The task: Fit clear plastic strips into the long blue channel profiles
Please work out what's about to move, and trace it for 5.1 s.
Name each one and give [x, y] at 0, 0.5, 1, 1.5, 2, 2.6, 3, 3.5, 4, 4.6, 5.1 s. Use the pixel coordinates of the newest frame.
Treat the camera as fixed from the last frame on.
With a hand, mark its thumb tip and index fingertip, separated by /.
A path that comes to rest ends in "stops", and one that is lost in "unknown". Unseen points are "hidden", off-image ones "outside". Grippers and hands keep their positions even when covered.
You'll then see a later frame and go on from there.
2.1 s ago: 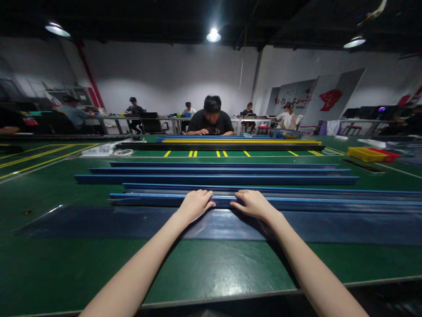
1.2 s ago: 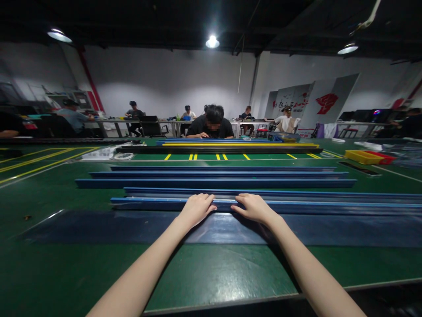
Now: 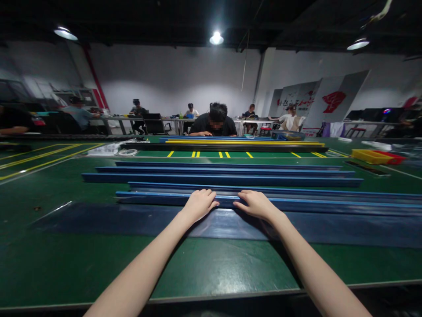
long blue channel profile: [278, 200] [278, 199] [279, 200] [279, 199] [278, 200] [279, 199] [278, 199] [278, 198] [280, 199] [287, 201] [288, 201]
right hand: [234, 202]/[239, 203] [234, 203]/[238, 203] [234, 203]/[238, 203] [234, 202]/[238, 203] [234, 202]/[238, 202] [234, 202]/[239, 203] [233, 202]/[239, 203] [234, 201]/[239, 203] [237, 200]/[243, 203] [249, 202]/[259, 204] [248, 202]/[259, 205]

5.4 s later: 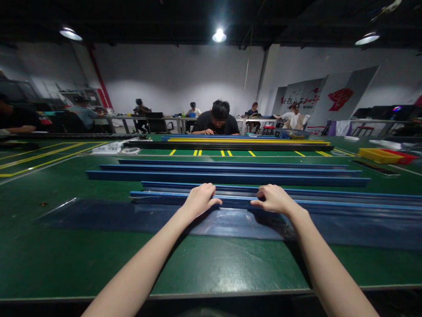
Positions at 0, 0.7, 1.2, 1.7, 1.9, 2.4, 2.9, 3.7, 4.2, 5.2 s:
right hand: [250, 201]/[261, 204] [251, 201]/[260, 204] [250, 201]/[260, 204] [248, 202]/[259, 204] [242, 203]/[250, 204] [238, 203]/[244, 201] stops

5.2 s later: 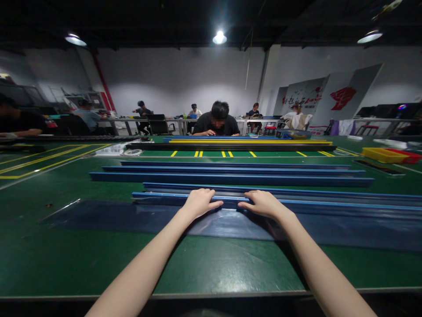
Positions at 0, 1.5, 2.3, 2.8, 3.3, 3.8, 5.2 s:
long blue channel profile: [293, 201] [292, 201] [292, 201] [292, 201] [292, 201] [298, 202] [304, 202]

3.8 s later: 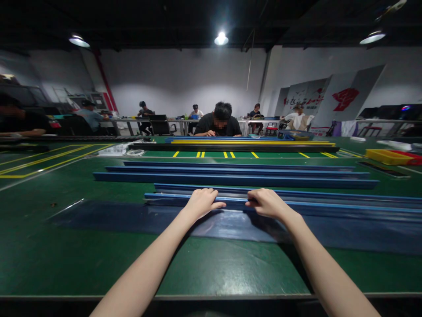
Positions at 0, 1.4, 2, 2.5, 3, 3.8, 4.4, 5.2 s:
long blue channel profile: [302, 203] [308, 204] [308, 204] [309, 204] [308, 204] [308, 204] [308, 204] [314, 204]
right hand: [248, 202]/[252, 206] [239, 208]/[244, 203] [239, 206]/[244, 203] [240, 206]/[244, 203] [240, 206]/[243, 202] [240, 206]/[243, 202] [238, 204]/[242, 201] [254, 203]/[258, 207]

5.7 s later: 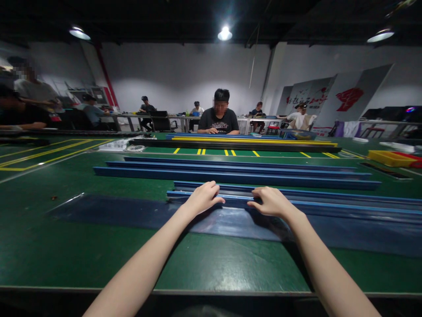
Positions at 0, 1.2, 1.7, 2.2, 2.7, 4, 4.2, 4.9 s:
long blue channel profile: [316, 204] [315, 204] [315, 204] [314, 204] [310, 204] [286, 202] [287, 202] [291, 201]
left hand: [224, 201]/[216, 197] [224, 200]/[212, 197] [224, 201]/[212, 196] [225, 201]/[212, 198] [226, 201]/[214, 199] [200, 202]/[195, 198] [200, 202]/[195, 199] [204, 201]/[197, 200]
right hand: [249, 203]/[256, 204] [245, 202]/[253, 203] [245, 202]/[253, 203] [244, 202]/[251, 203] [238, 204]/[243, 204] [212, 201]/[221, 200] stops

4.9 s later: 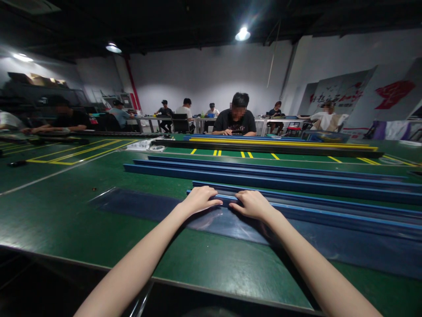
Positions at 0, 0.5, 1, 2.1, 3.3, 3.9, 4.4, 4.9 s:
long blue channel profile: [319, 210] [319, 210] [324, 211] [329, 209] [295, 204] [283, 201] [271, 199] [260, 196]
left hand: [222, 202]/[214, 201] [223, 201]/[214, 201] [222, 201]/[220, 199] [216, 195]/[214, 195] [202, 191]/[201, 193] [241, 196]/[238, 196] [216, 192]/[216, 193] [229, 195]/[226, 191]
right hand: [230, 204]/[237, 204] [230, 204]/[238, 205] [249, 211]/[249, 208] [249, 204]/[249, 202] [276, 203]/[279, 203] [264, 201]/[265, 201] [281, 201]/[281, 202] [262, 196]/[261, 197]

